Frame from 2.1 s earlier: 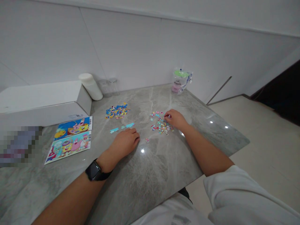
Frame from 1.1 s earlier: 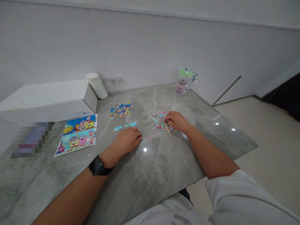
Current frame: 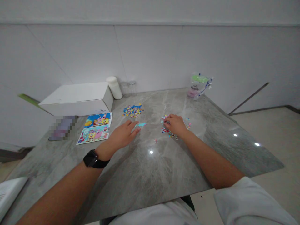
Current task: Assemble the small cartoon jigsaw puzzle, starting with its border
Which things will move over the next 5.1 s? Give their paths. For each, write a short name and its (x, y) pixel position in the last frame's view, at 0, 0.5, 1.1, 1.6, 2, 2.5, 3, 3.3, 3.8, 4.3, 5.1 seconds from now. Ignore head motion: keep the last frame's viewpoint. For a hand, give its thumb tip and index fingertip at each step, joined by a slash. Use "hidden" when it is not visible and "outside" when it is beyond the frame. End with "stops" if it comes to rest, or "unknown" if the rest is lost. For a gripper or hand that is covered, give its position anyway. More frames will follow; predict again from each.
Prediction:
light blue puzzle piece: (162, 121) (163, 120) (139, 113) (140, 114) (140, 116) (141, 120) (141, 120) (141, 120) (137, 122) (130, 129) (117, 126)
left hand: (138, 129)/(139, 123) (118, 123)/(120, 121) (125, 129)/(128, 127) (127, 130)/(129, 127) (129, 133)/(132, 129) (128, 132)/(130, 126) (128, 132)/(130, 127) (128, 132)/(131, 128) (128, 130)/(129, 127) (127, 130)/(128, 130) (119, 125)/(117, 128)
right hand: (165, 123)/(165, 122) (167, 125)/(166, 124) (139, 114)/(139, 113) (141, 115)/(141, 114) (141, 116)/(141, 115) (144, 119)/(142, 119) (143, 119)/(142, 120) (143, 120)/(142, 120) (139, 123)/(137, 121) (133, 129)/(131, 127) (133, 128)/(132, 127)

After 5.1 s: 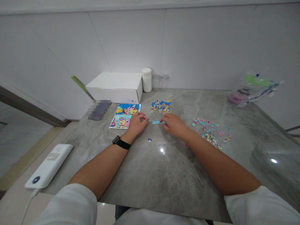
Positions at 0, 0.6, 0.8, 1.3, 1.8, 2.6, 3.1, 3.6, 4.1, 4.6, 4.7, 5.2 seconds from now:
left hand: (148, 118)/(146, 121) (150, 121)/(148, 123) (150, 121)/(148, 123) (149, 122)/(148, 124) (150, 122)/(150, 121) (150, 122)/(150, 122) (151, 122)/(151, 121) (151, 121)/(152, 120) (155, 123)/(158, 123) (157, 126)/(159, 127) (158, 126)/(159, 127) (172, 131)/(173, 131)
right hand: (163, 124)/(160, 123) (160, 129)/(155, 126) (160, 129)/(156, 126) (159, 130)/(155, 126) (160, 130)/(155, 126) (159, 130)/(155, 126) (159, 129)/(154, 125) (159, 128)/(154, 124) (165, 118)/(160, 114) (216, 112)/(210, 108) (226, 118)/(220, 113) (232, 128)/(225, 125)

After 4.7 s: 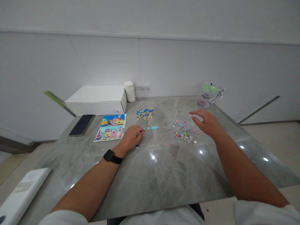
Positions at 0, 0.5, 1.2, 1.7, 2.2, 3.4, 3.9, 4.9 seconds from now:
light blue and white puzzle piece: hidden hidden hidden (174, 130) hidden (135, 125) (142, 130) (146, 133)
left hand: (143, 132)/(145, 133) (156, 134)/(156, 135) (176, 136)/(177, 136) (171, 131)/(175, 129) (172, 134)/(174, 134) (136, 126)/(133, 124) (142, 131)/(139, 130) (145, 135)/(145, 133)
right hand: (193, 118)/(189, 114) (200, 125)/(196, 123) (196, 130)/(192, 129) (197, 130)/(193, 128) (196, 130)/(193, 129) (154, 124)/(149, 122) (147, 135)/(144, 131) (148, 135)/(147, 132)

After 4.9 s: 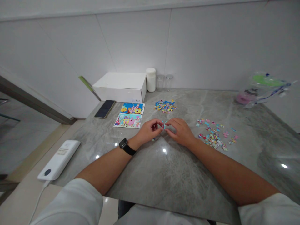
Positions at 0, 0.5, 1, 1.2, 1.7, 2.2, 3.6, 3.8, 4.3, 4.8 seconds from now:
light blue and white puzzle piece: (164, 126) (163, 126) (154, 124) (154, 124) (154, 123) (154, 124) (155, 123) hidden hidden hidden
left hand: (163, 129)/(163, 126) (161, 129)/(161, 126) (152, 125)/(152, 124) (152, 125)/(153, 124) (153, 126)/(155, 124) stops
right hand: (166, 129)/(165, 126) (165, 130)/(163, 126) (167, 129)/(164, 125) (167, 129)/(164, 125) (167, 129)/(163, 126) (167, 129)/(164, 126) (165, 131)/(161, 126) (170, 122)/(166, 118) (184, 112)/(180, 108) (187, 111)/(183, 108)

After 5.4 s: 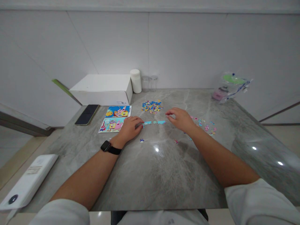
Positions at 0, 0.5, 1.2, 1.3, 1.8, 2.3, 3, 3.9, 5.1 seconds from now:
left hand: (142, 125)/(144, 124) (142, 125)/(145, 124) (147, 130)/(149, 124) (148, 131)/(149, 125) (149, 132)/(150, 125) (149, 132)/(150, 125) (148, 131)/(150, 125) (146, 130)/(148, 125) (147, 129)/(147, 124)
right hand: (168, 116)/(165, 116) (168, 118)/(165, 117) (156, 122)/(155, 120) (156, 123)/(155, 121) (154, 122)/(153, 121) (153, 123)/(153, 123) (153, 122)/(152, 122) stops

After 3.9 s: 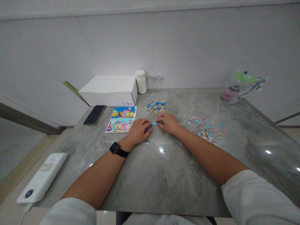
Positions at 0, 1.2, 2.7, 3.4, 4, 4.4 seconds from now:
dark red and blue puzzle piece: hidden hidden (198, 130) (187, 134) (166, 115) (167, 117)
left hand: (152, 131)/(153, 125) (152, 130)/(153, 125) (141, 120)/(144, 114) (144, 122)/(145, 114) (146, 122)/(148, 121) (150, 124)/(149, 126)
right hand: (158, 124)/(156, 123) (157, 124)/(155, 123) (200, 131)/(198, 131) (190, 133)/(189, 133) (168, 114)/(167, 114) (169, 116)/(167, 117)

